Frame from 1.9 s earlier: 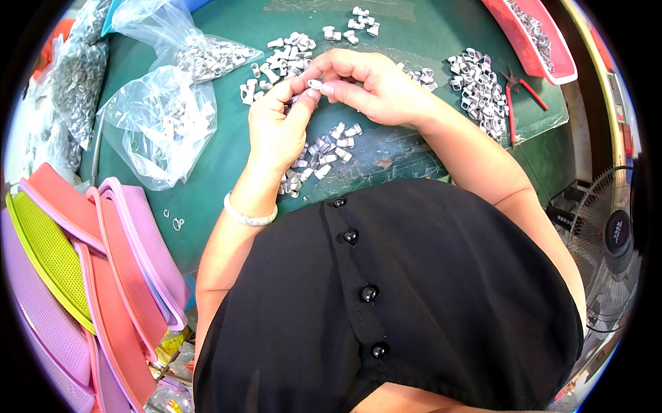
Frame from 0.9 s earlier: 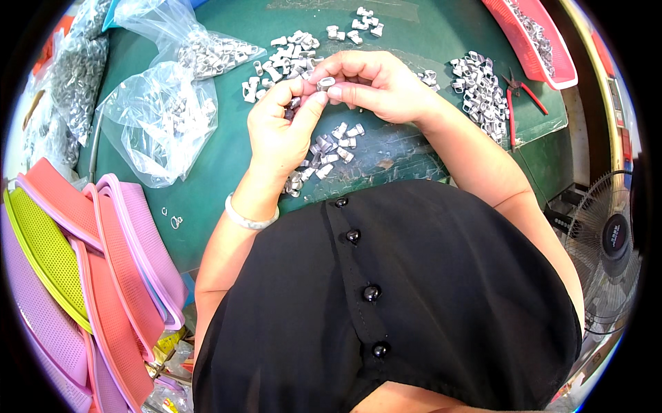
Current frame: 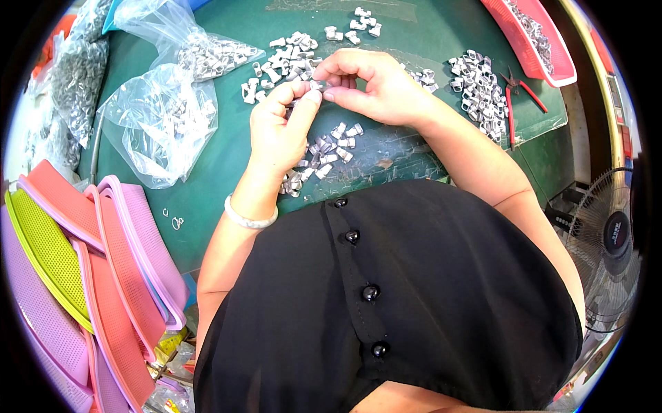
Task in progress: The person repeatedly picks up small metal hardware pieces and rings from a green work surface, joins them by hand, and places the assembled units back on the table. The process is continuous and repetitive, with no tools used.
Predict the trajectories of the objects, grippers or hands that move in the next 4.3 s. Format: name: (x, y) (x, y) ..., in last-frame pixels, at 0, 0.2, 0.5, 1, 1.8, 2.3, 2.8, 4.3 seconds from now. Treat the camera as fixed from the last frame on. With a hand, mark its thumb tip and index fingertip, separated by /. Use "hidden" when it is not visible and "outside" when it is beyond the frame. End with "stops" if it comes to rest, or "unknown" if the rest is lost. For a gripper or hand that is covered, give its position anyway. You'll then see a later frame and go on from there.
small silver metal clasp: (316, 87) (315, 87) (314, 87) (316, 91) (318, 84) (318, 85) (294, 84) (309, 84)
left hand: (313, 94)/(316, 88) (310, 93)/(317, 89) (305, 88)/(317, 94) (305, 87)/(316, 96) (316, 97)/(313, 81) (318, 97)/(313, 79) (289, 84)/(303, 87) (313, 94)/(306, 81)
right hand: (329, 94)/(319, 78) (329, 93)/(317, 75) (329, 92)/(315, 73) (331, 93)/(314, 71) (332, 87)/(319, 64) (333, 88)/(318, 63) (352, 65)/(338, 44) (321, 90)/(311, 80)

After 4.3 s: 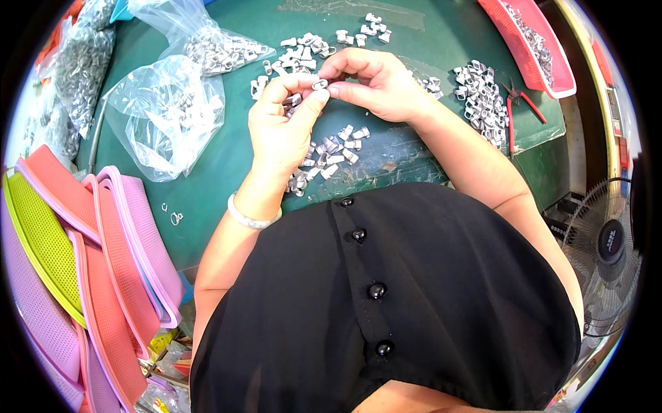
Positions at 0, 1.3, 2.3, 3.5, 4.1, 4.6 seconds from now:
small silver metal clasp: (320, 85) (330, 91) (387, 80) hidden hidden hidden
small silver metal clasp: (361, 39) (361, 39) (361, 39) (334, 83) (329, 91) (326, 90)
left hand: (323, 94)/(317, 81) (330, 104)/(324, 96) (324, 96)/(320, 100) (322, 97)/(320, 91) (324, 101)/(325, 93) (327, 101)/(331, 92)
right hand: (331, 91)/(322, 80) (339, 91)/(323, 82) (402, 80)/(390, 76) (345, 87)/(322, 58) (341, 95)/(318, 68) (336, 97)/(314, 70)

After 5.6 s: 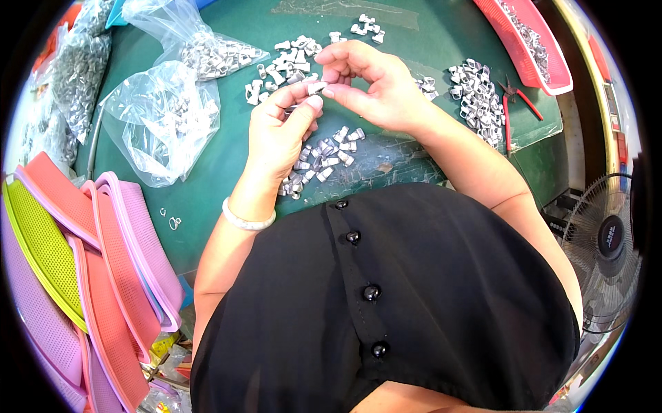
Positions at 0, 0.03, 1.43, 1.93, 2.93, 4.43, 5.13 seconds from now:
small silver metal clasp: (317, 88) (317, 88) (322, 92) (318, 96) (320, 96) (307, 97) hidden
small silver metal clasp: (309, 80) (309, 80) (309, 80) (309, 80) (309, 80) (314, 78) (317, 91)
handful of small metal pieces: hidden hidden hidden (303, 123) (305, 124) (283, 120) (287, 110)
left hand: (316, 99)/(317, 85) (316, 99)/(317, 85) (316, 96)/(325, 103) (301, 89)/(318, 109) (303, 90)/(320, 111) (286, 87)/(289, 91) (318, 98)/(309, 91)
right hand: (330, 90)/(320, 62) (330, 90)/(320, 61) (332, 81)/(321, 74) (328, 85)/(318, 80) (327, 87)/(318, 87) (326, 73)/(322, 66) (318, 90)/(309, 88)

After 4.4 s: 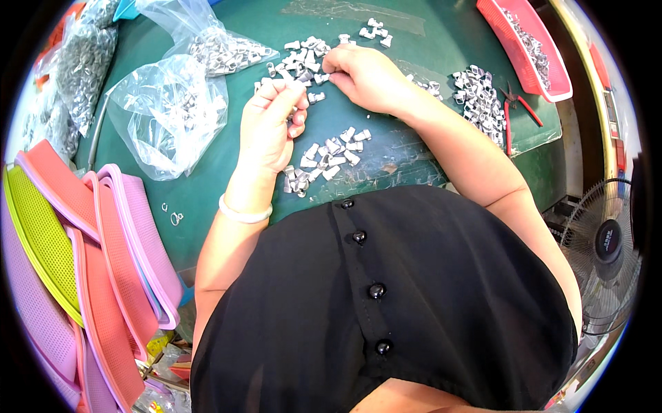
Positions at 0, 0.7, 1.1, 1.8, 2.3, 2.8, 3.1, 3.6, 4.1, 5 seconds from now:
handful of small metal pieces: (291, 119) (295, 109) (292, 107) stops
left hand: (295, 86)/(297, 90) (326, 98)/(318, 90) (325, 98)/(320, 87) (327, 97)/(322, 89) (318, 94)/(317, 88) (309, 88)/(318, 92) (313, 90)/(319, 90) (317, 96)/(318, 87) (317, 98)/(314, 83) (318, 98)/(314, 83)
right hand: (333, 74)/(329, 67) (327, 90)/(318, 88) (327, 90)/(319, 87) (331, 90)/(320, 80) (333, 86)/(325, 78) (332, 84)/(321, 75) (333, 84)/(322, 73) (332, 86)/(320, 71) (336, 88)/(322, 69) (338, 88)/(326, 73)

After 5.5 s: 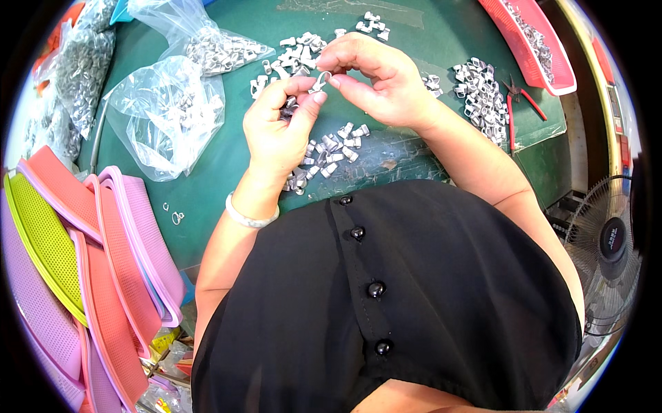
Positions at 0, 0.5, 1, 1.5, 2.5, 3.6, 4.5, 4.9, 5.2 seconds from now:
handful of small metal pieces: (290, 106) (299, 116) hidden hidden (296, 123) (286, 105) stops
left hand: (321, 97)/(312, 84) (326, 102)/(320, 99) (322, 103)/(321, 101) unknown
right hand: (339, 78)/(321, 64) (337, 82)/(320, 70) (336, 80)/(322, 70) (333, 81)/(321, 67) (329, 89)/(316, 78) (333, 88)/(323, 80) stops

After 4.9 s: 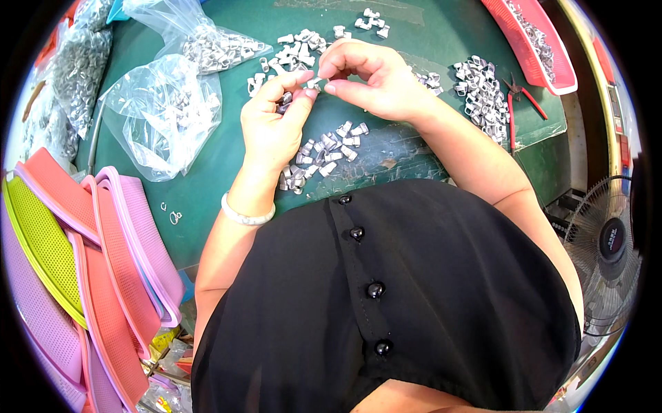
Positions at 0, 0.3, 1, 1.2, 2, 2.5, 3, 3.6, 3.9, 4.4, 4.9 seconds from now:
small silver metal clasp: (313, 83) (314, 82) (314, 81) (315, 80) (315, 77) (310, 76) (310, 76) (324, 131) stops
handful of small metal pieces: (284, 102) (284, 101) (285, 101) (285, 101) (284, 100) (281, 101) (281, 101) (264, 98) (256, 97) (281, 105) (285, 108)
left hand: (312, 92)/(310, 75) (311, 91)/(308, 74) (310, 91)/(308, 79) (310, 90)/(308, 77) (310, 89)/(307, 78) (308, 86)/(304, 74) (308, 86)/(306, 74) (280, 77)/(281, 71) (283, 78)/(285, 70) (314, 93)/(306, 87) (313, 95)/(306, 88)

